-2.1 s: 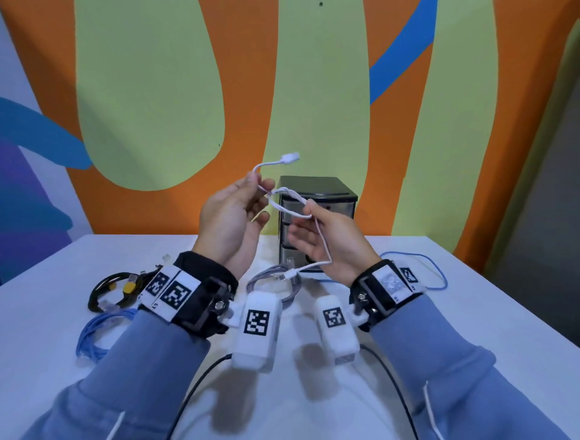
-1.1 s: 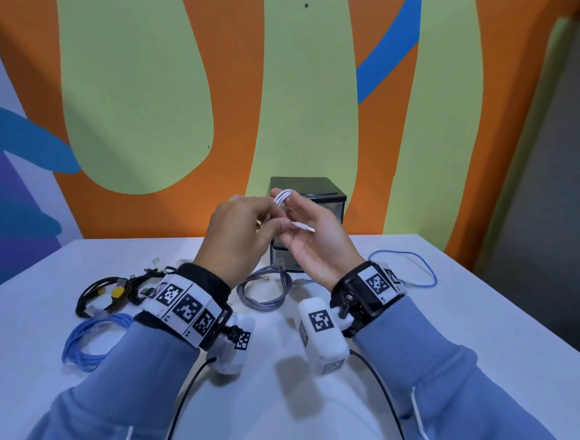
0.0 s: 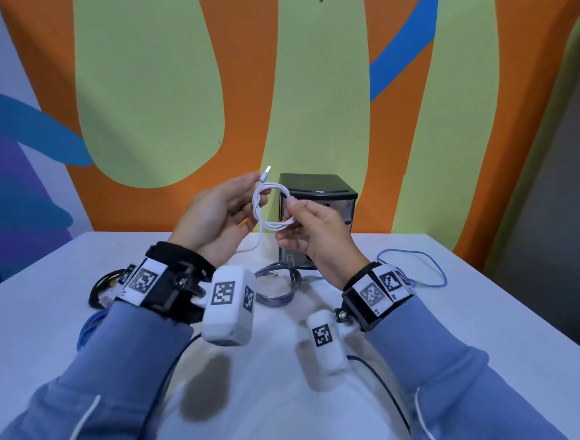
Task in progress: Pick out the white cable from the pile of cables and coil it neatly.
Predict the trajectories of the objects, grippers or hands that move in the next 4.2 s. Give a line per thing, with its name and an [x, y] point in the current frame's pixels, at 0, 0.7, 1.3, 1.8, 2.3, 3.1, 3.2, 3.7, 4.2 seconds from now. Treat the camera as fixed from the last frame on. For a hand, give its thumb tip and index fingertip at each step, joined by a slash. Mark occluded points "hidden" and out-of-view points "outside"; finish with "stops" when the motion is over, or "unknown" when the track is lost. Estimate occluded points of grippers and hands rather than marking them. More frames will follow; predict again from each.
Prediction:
white USB cable: [273, 206] [300, 195] [286, 230] [289, 209] [303, 192] [306, 211] [303, 213] [294, 208] [276, 219]
left hand: [256, 187]/[258, 179] [287, 205]/[279, 195] [276, 200]/[269, 196] [283, 199]/[278, 178] [270, 195]/[271, 189] [287, 194]/[279, 186] [292, 212]/[284, 202] [286, 202]/[274, 180] [262, 211]/[266, 206]
right hand: [290, 202]/[286, 220] [302, 202]/[302, 199] [298, 220]/[292, 212] [304, 209]/[298, 200] [323, 193]/[320, 178] [316, 192]/[309, 189] [313, 195]/[306, 189] [309, 192]/[299, 183] [297, 206]/[290, 199]

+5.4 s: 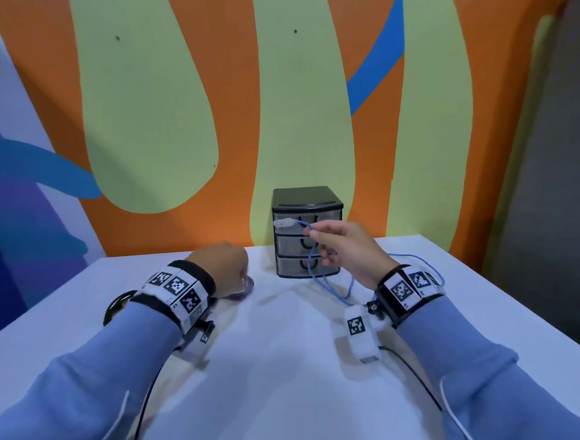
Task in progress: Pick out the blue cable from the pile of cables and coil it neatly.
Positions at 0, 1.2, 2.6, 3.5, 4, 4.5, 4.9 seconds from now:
blue network cable: [323, 268] [293, 259] [318, 235] [319, 231] [297, 233] [297, 244] [301, 242]
coiled grey cable: [244, 288] [210, 286] stops
left hand: [240, 280]/[236, 284] [277, 202]/[276, 218] [312, 257]/[315, 263] [310, 253]/[307, 269] [293, 220]/[287, 222] [288, 223]/[299, 219] [288, 221]/[296, 207]
right hand: [312, 234]/[306, 235] [323, 189]/[324, 213] [330, 192]/[313, 190] [327, 194]/[307, 190] [303, 216]/[291, 236] [308, 205]/[307, 229] [314, 202]/[308, 224]

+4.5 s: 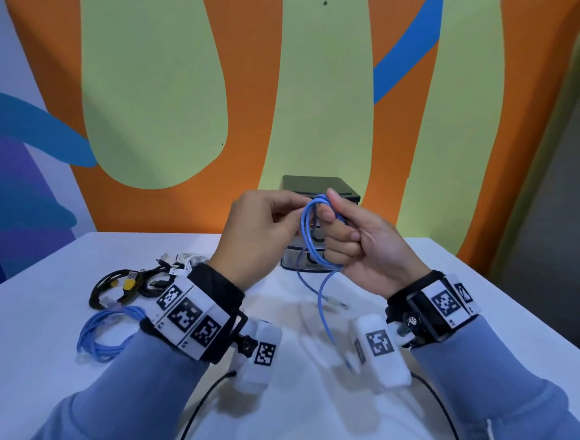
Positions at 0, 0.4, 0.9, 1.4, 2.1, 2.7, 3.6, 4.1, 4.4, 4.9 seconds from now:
blue network cable: [319, 233] [322, 231] [319, 240] [315, 242] [318, 233] [333, 217] [319, 229] [315, 217] [330, 217] [334, 218]
left hand: [307, 210]/[319, 206] [309, 207]/[317, 193] [303, 231]/[323, 218] [307, 233]/[323, 226] [299, 219]/[310, 208] [294, 209]/[300, 204] [318, 229]/[317, 233] [290, 191]/[297, 190] [284, 205]/[291, 204] [340, 242]/[340, 231]
right hand: [332, 191]/[330, 218] [336, 189]/[329, 213] [326, 198]/[328, 225] [325, 201]/[316, 225] [338, 196]/[341, 229] [349, 194]/[347, 204] [322, 200]/[308, 217] [324, 214]/[317, 228] [347, 198]/[338, 202] [344, 190]/[322, 188]

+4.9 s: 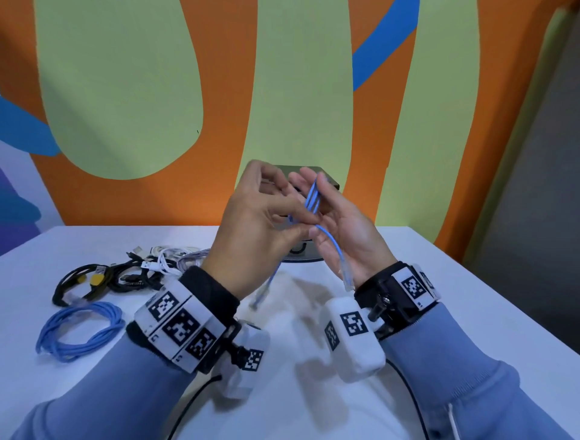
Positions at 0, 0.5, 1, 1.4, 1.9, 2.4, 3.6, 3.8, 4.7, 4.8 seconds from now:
blue network cable: [310, 206] [287, 199] [286, 199] [312, 219] [284, 222] [270, 219] [282, 198] [268, 200] [289, 211] [287, 228]
left hand: [316, 230]/[316, 219] [290, 211]/[291, 188] [276, 199]/[283, 191] [301, 215]/[298, 209] [280, 223]/[274, 200] [265, 207]/[262, 205] [273, 199]/[255, 179] [272, 213]/[256, 181] [267, 218]/[278, 206] [274, 218]/[282, 208]
right hand: [320, 177]/[299, 175] [316, 176]/[282, 195] [312, 189]/[290, 192] [315, 189]/[310, 198] [297, 189]/[285, 208] [286, 195]/[285, 182] [299, 201]/[291, 182] [293, 204]/[286, 183] [297, 205]/[292, 215] [291, 198]/[285, 221]

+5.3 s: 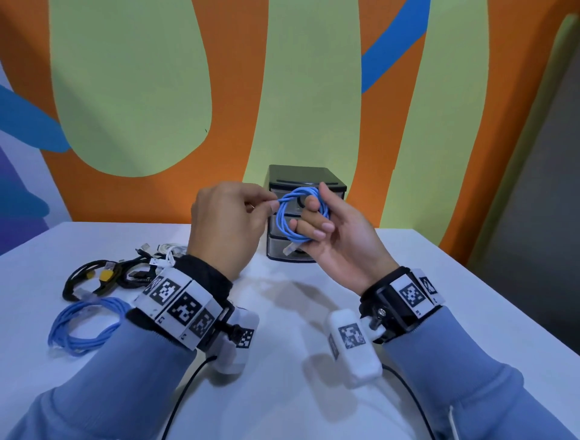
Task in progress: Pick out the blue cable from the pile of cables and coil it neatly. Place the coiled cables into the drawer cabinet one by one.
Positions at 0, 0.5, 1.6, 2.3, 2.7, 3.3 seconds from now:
blue network cable: [302, 214] [300, 214] [260, 307] stops
translucent drawer with black handle: [311, 201] [311, 201] [311, 201] [310, 214] [309, 232] [299, 231]
left hand: [275, 198]/[276, 200] [282, 212]/[279, 209] [278, 253]/[282, 229] [293, 242]/[301, 217] [300, 260]/[303, 234] unknown
right hand: [322, 188]/[314, 209] [318, 189]/[308, 209] [329, 189]/[316, 182] [341, 184]/[319, 182] [336, 183]/[322, 182] unknown

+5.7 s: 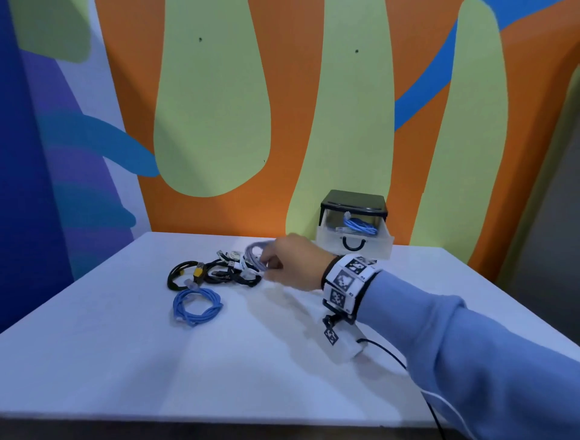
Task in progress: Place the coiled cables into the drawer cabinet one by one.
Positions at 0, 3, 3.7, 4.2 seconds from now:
translucent drawer with black handle: [354, 241] [354, 241] [364, 236] [362, 227]

